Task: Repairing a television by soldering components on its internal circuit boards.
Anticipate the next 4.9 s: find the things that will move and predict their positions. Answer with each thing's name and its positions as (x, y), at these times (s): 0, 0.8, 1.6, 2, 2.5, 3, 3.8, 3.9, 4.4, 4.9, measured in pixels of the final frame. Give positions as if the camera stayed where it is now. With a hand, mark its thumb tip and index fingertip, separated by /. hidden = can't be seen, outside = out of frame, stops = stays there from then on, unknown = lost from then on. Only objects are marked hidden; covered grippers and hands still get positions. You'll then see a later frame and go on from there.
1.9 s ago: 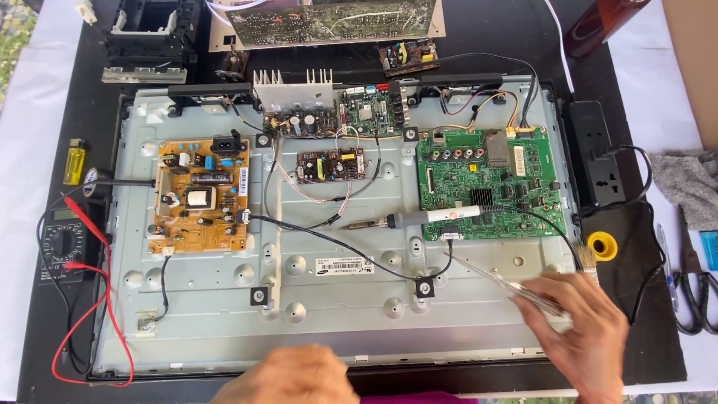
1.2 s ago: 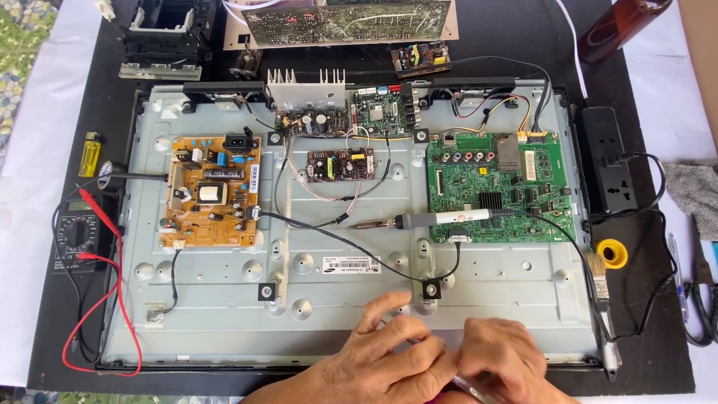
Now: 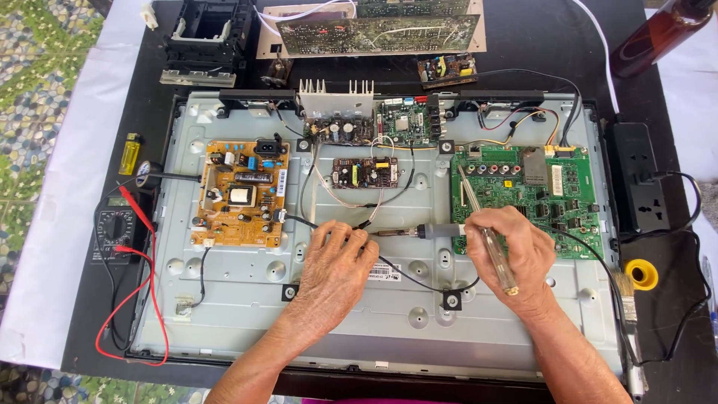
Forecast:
clear-handled tester screwdriver: (489, 236) (484, 260) (495, 254) (506, 253) (494, 248) (473, 256) (471, 264) (470, 270) (543, 199) (685, 235)
left hand: (366, 256)/(369, 248) (283, 225)/(288, 212) (275, 231)/(275, 224) (326, 246)/(327, 228) (321, 227)/(330, 233) (318, 229)/(323, 241) (307, 240)/(320, 243) (313, 230)/(320, 243) (331, 245)/(325, 244) (418, 235)/(435, 222)
right hand: (468, 226)/(479, 220) (459, 244)/(464, 236) (478, 244)/(484, 233) (484, 240)/(491, 227) (484, 242)/(491, 230) (481, 242)/(497, 228) (478, 241)/(492, 227) (481, 251)/(487, 229) (568, 183)/(546, 170) (635, 230)/(638, 214)

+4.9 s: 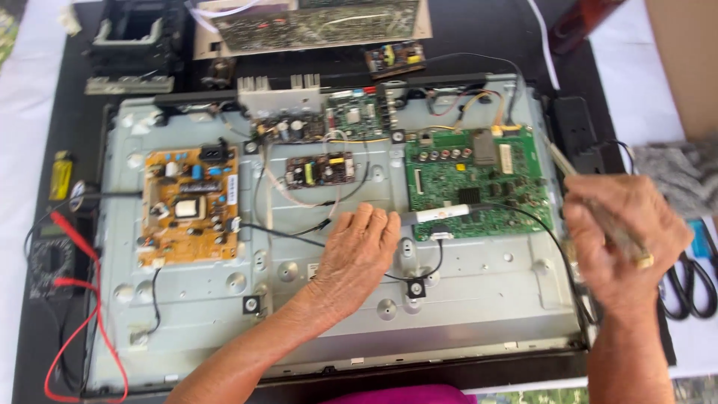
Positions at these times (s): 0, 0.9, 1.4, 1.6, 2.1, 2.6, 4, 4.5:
clear-handled tester screwdriver: (600, 208) (703, 198) (658, 192) (658, 192) hidden hidden hidden hidden
white and grey soldering iron: (413, 218) (414, 222) (407, 231) (409, 227) (443, 242) (362, 137) (244, 163) (254, 156)
left hand: (378, 228)/(392, 213) (372, 223)/(388, 217) (372, 233)/(383, 225) (366, 231)/(383, 229) (385, 242)/(391, 237) (242, 219)/(233, 200) (138, 220)/(144, 210) (124, 222)/(129, 214)
right hand: (573, 202)/(574, 186) (673, 198)/(683, 191) (716, 191)/(705, 182) (716, 273)/(655, 297) (417, 261)/(405, 216) (333, 152)/(314, 116) (208, 182)/(199, 171) (215, 172)/(220, 173)

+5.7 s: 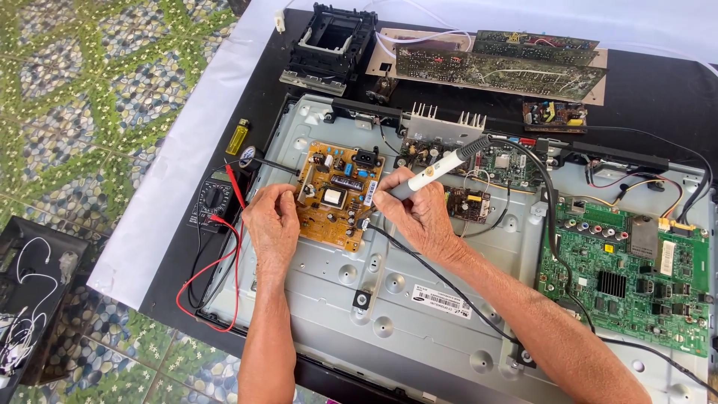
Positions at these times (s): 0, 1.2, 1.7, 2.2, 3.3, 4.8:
white and grey soldering iron: (409, 186) (402, 196) (404, 193) (398, 201) (380, 211) (434, 161)
right hand: (376, 188)/(376, 194) (371, 201)/(371, 206) (375, 198)/(372, 203) (368, 204)/(370, 204) (354, 218)/(353, 205) (401, 159)/(399, 158)

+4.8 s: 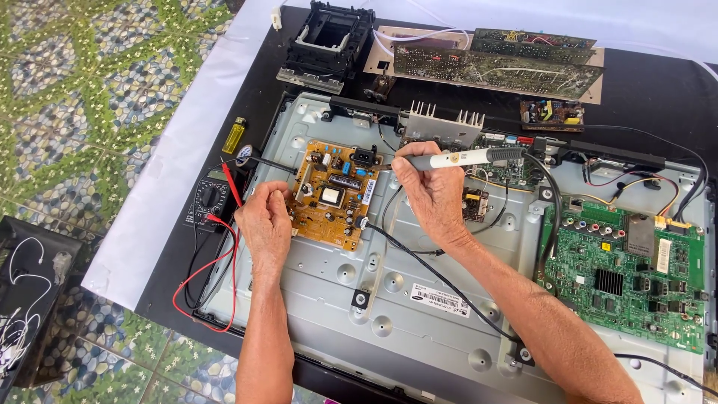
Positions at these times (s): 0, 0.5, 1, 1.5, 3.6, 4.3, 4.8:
white and grey soldering iron: (431, 162) (425, 163) (423, 165) (419, 167) (418, 173) (429, 169) (435, 166)
left hand: (274, 191)/(289, 188) (276, 191)/(288, 189) (277, 189)/(291, 188) (267, 198)/(281, 190) (269, 205)/(280, 193) (280, 196)/(289, 191) (279, 195)/(288, 192)
right hand: (398, 159)/(396, 158) (396, 160)/(396, 163) (395, 164)/(395, 163) (394, 166)/(394, 179) (393, 170)/(395, 170) (396, 166)/(397, 170) (403, 161)/(402, 164)

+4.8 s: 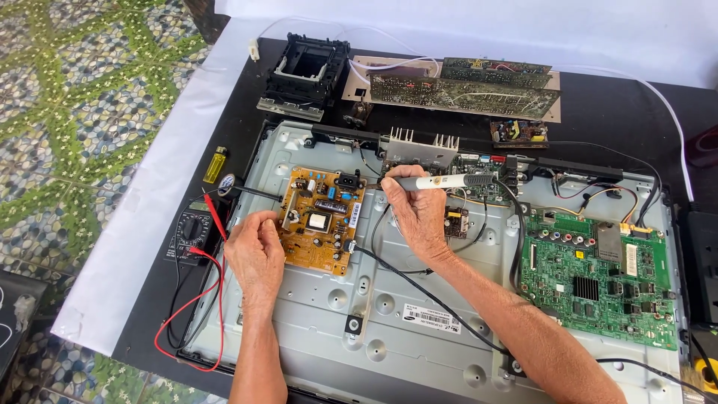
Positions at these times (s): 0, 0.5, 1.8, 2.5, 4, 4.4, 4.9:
white and grey soldering iron: (417, 183) (412, 185) (402, 194) (414, 192) (398, 198) (398, 199) (399, 205)
right hand: (388, 179)/(386, 182) (381, 184)/(382, 187) (366, 198)/(371, 192) (377, 188)/(377, 188) (362, 195)/(371, 201) (370, 194)/(367, 191) (362, 196)/(361, 201)

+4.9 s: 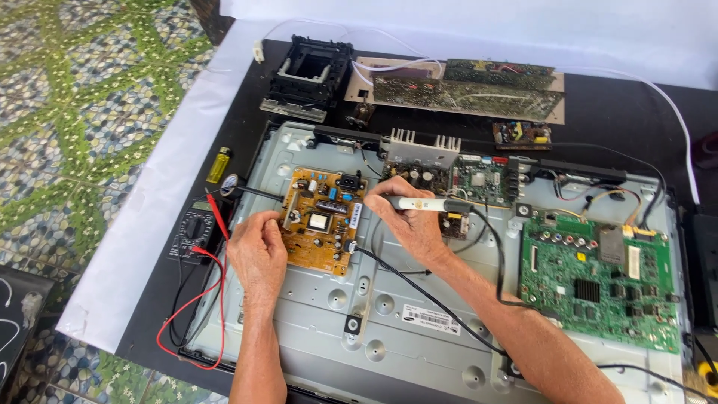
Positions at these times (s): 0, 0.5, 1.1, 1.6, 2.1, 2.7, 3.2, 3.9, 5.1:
white and grey soldering iron: (399, 203) (598, 189) outside outside outside outside (711, 273) (704, 271) (691, 268)
left hand: (270, 219)/(278, 216) (275, 223)/(287, 217) (364, 270)/(360, 241) (473, 351)/(470, 327) (464, 341)/(461, 322) (472, 341)/(469, 319) stops
right hand: (363, 195)/(362, 199) (553, 176)/(522, 192) outside/(695, 281) (668, 273)/(660, 261) (661, 255)/(656, 245) (668, 256)/(655, 258) (653, 252)/(642, 266) (646, 252)/(636, 265) (630, 252)/(625, 261)

